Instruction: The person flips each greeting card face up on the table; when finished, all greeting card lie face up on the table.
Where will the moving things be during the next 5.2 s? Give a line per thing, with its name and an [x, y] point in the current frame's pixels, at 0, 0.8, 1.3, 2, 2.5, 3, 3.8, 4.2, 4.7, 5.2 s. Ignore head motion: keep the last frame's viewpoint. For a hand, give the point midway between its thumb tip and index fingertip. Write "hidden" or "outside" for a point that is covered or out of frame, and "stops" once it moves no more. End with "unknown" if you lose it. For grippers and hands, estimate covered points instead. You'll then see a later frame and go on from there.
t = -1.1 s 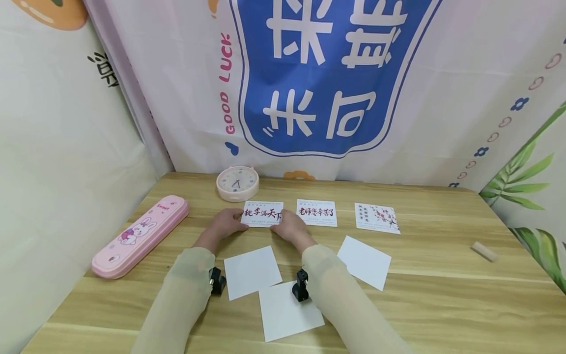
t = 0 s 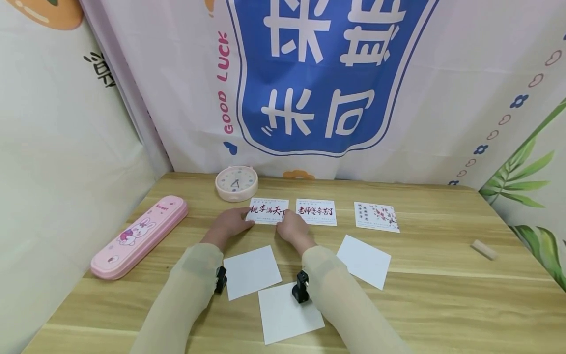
left hand: [244, 214] [243, 211] [239, 192] [304, 218] [346, 235] [337, 241] [338, 252] [338, 254] [339, 258] [339, 259]
right hand: [274, 221] [273, 209] [288, 192] [358, 228] [373, 247] [373, 255] [372, 262] [374, 265] stops

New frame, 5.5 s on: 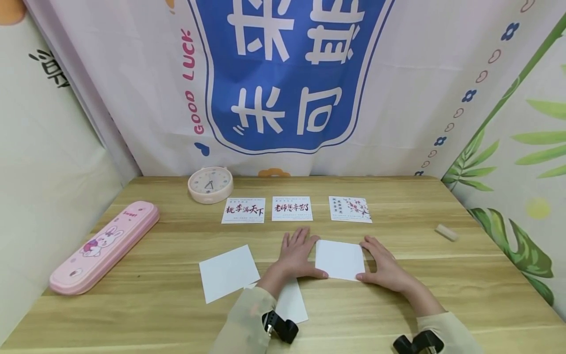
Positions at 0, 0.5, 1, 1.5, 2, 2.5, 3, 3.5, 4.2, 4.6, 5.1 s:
sunflower greeting card: [340, 260] [340, 260] [340, 261] [340, 260] [341, 259] [339, 256] [340, 251] [342, 247] [343, 237] stops
right hand: [349, 258] [350, 255] [350, 254] [352, 253] [352, 248] [352, 244] [356, 241] [359, 238] [359, 236] [355, 238] [350, 243]

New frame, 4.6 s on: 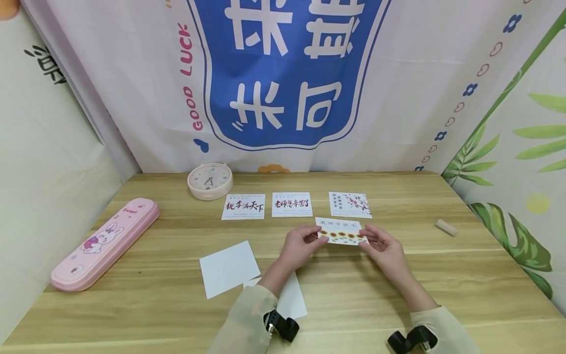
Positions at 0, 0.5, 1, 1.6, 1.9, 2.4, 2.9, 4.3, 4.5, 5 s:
sunflower greeting card: [340, 231] [339, 232] [340, 234] [348, 229] [359, 232] [364, 246] [361, 248] stops
left hand: [318, 234] [312, 233] [313, 235] [322, 235] [331, 238] [338, 256] [333, 250] [333, 255] [333, 256] [332, 239]
right hand: [354, 234] [350, 239] [351, 239] [358, 235] [369, 238] [375, 251] [371, 255] [373, 257] unknown

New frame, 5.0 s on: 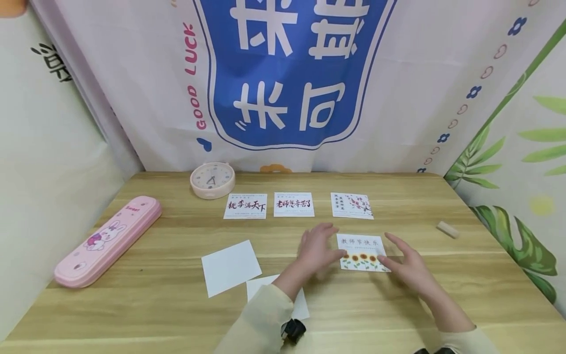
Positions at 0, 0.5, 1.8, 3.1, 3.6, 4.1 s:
left hand: [334, 240] [289, 237] [247, 296] [247, 301] unknown
right hand: [373, 244] [333, 247] [288, 290] stops

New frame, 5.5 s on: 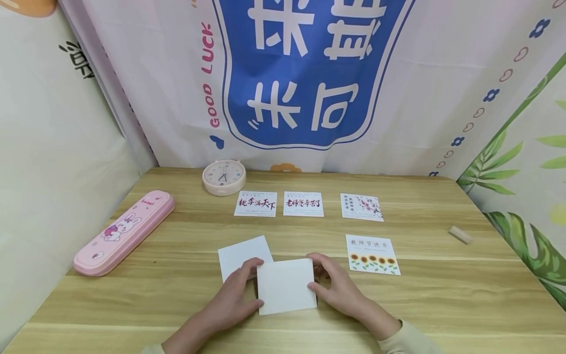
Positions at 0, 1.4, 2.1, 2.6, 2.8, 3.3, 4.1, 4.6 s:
beige-front greeting card: [287, 286] [302, 259] [300, 250] [301, 246] [301, 246] [299, 244] [307, 240] [306, 241]
left hand: [255, 281] [273, 254] [270, 249] [271, 253] [271, 253] [271, 252] [275, 246] [275, 245]
right hand: [300, 270] [319, 253] [322, 249] [318, 252] [316, 253] [317, 253] [324, 244] [319, 246]

